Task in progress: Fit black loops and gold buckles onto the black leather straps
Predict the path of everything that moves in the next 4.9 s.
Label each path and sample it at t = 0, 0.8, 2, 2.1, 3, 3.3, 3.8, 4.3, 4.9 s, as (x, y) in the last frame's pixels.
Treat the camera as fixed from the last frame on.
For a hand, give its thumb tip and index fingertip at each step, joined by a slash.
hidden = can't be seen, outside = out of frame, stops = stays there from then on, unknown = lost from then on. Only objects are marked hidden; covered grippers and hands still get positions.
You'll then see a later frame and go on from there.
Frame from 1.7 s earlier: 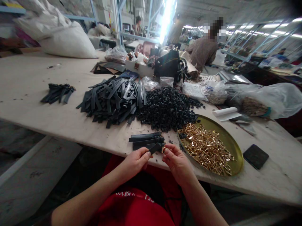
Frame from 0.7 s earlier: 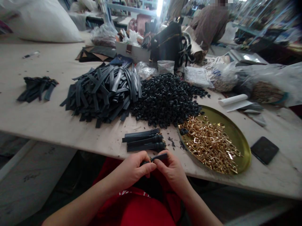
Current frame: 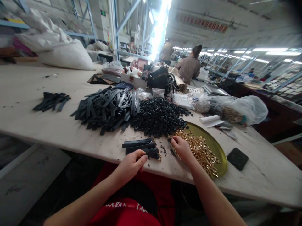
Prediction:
black leather strap: (147, 154) (150, 154) (145, 170) (145, 170) (146, 171) (146, 173) (144, 141) (133, 141) (135, 140)
small black loop: hidden (155, 150) (151, 168) (152, 170) (146, 168) hidden hidden hidden hidden
left hand: (148, 156)/(147, 161) (149, 156)/(152, 154) (148, 172)/(149, 168) (146, 175)/(148, 170) (146, 172)/(149, 172) (145, 171)/(145, 175) (145, 142)/(144, 142) (118, 126)/(118, 126) (143, 162)/(141, 168)
right hand: (170, 140)/(169, 142) (152, 151)/(149, 152) (152, 161)/(153, 157) (153, 163)/(152, 161) (149, 167)/(148, 167) (149, 166)/(146, 168) (147, 139)/(146, 139) (144, 143)/(144, 139) (150, 150)/(149, 149)

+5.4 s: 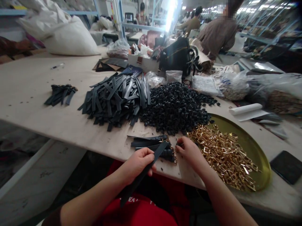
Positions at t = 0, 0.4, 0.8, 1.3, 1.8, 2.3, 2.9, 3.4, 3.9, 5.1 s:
black leather strap: (146, 169) (155, 161) (161, 166) (161, 181) (168, 167) (168, 154) (168, 168) (172, 151) (165, 152) (166, 180)
gold buckle: hidden hidden hidden hidden hidden hidden hidden (178, 154) (173, 149) (164, 180)
small black loop: (179, 145) (179, 152) (173, 165) (166, 181) hidden hidden hidden hidden hidden hidden
left hand: (154, 156)/(155, 157) (161, 162)/(166, 157) (166, 168)/(164, 170) (162, 183)/(159, 191) (167, 171)/(167, 160) (169, 156)/(168, 164) (173, 174)/(172, 175) (178, 158)/(175, 154) (172, 156)/(171, 161) (165, 187)/(163, 196)
right hand: (177, 146)/(177, 144) (173, 153)/(179, 156) (177, 164)/(173, 161) (169, 177)/(169, 172) (166, 173)/(164, 169) (206, 140)/(203, 141) (204, 145)/(203, 147) (186, 156)/(179, 154) (173, 152)/(171, 146) (167, 186)/(164, 172)

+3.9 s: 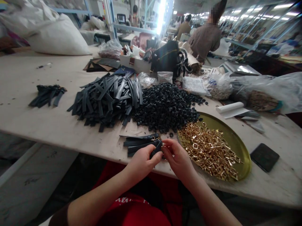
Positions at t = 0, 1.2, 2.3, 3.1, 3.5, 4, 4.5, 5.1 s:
black leather strap: (155, 149) (155, 175) (155, 165) (156, 185) (154, 158) (154, 150) (151, 172) (144, 175)
gold buckle: (162, 146) (153, 175) (151, 165) (149, 181) (149, 179) (150, 176) (151, 174) hidden
small black loop: hidden hidden hidden hidden (170, 134) (161, 147) (157, 170) (152, 177)
left hand: (162, 152)/(161, 157) (154, 182)/(152, 191) (152, 170)/(150, 173) (155, 189)/(147, 190) (157, 160)/(156, 163) (157, 151)/(155, 155) (150, 178)/(157, 168) (149, 175)/(145, 171)
right hand: (163, 149)/(161, 143) (155, 180)/(153, 168) (156, 167)/(154, 167) (152, 192)/(156, 190) (173, 134)/(173, 136) (164, 148)/(164, 150) (160, 171)/(159, 164) (151, 177)/(148, 177)

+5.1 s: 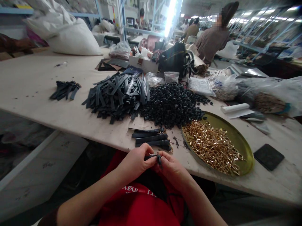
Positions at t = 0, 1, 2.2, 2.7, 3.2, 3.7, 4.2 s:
black leather strap: (152, 157) (154, 157) (155, 184) (158, 166) (161, 149) (161, 142) (157, 136)
left hand: (157, 157)/(152, 155) (157, 159)/(158, 157) (153, 184)/(157, 175) (156, 169)/(156, 172) (158, 150)/(158, 154) (161, 146)/(160, 152) (156, 145)/(155, 136)
right hand: (159, 157)/(155, 159) (158, 157)/(159, 157) (159, 184)/(158, 189) (162, 169)/(155, 166) (166, 152)/(160, 145) (165, 143)/(160, 139) (165, 139)/(162, 134)

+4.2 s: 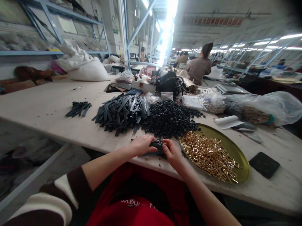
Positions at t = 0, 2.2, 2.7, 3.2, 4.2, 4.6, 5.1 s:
black leather strap: hidden hidden hidden (120, 107) (150, 168) (140, 156) (140, 157)
bundle of buckled black straps: (155, 149) (77, 105) (84, 106) stops
left hand: (156, 151)/(155, 144) (81, 107)/(77, 102) (103, 99)/(102, 99) (105, 112)/(106, 113) (158, 155)/(163, 158) (147, 145)/(149, 144) (147, 148)/(151, 148)

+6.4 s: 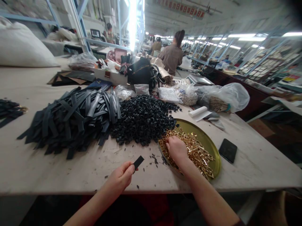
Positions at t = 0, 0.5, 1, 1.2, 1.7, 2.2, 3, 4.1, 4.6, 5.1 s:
black leather strap: (137, 163) (136, 165) (133, 197) (131, 205) (139, 185) (140, 186) (129, 167) (132, 192) (140, 173) (133, 166)
gold buckle: hidden (141, 173) (140, 188) (133, 200) (134, 189) (130, 190) hidden hidden (136, 176) hidden
small black loop: hidden hidden hidden hidden hidden hidden (143, 145) (135, 191) hidden hidden
left hand: (136, 166)/(134, 174) (140, 171)/(138, 175) (130, 202)/(134, 206) (135, 211)/(140, 205) (137, 190)/(135, 198) (140, 191)/(132, 202) (128, 168)/(128, 176) (133, 196)/(136, 198) (137, 178)/(139, 168) (134, 168)/(136, 170)
right hand: (168, 143)/(167, 144) (142, 175)/(144, 176) (141, 190)/(139, 180) (134, 200)/(132, 191) (143, 182)/(142, 185) (137, 185)/(140, 186) (143, 147)/(143, 148) (135, 193)/(133, 193) (142, 172)/(141, 179) (159, 150)/(158, 152)

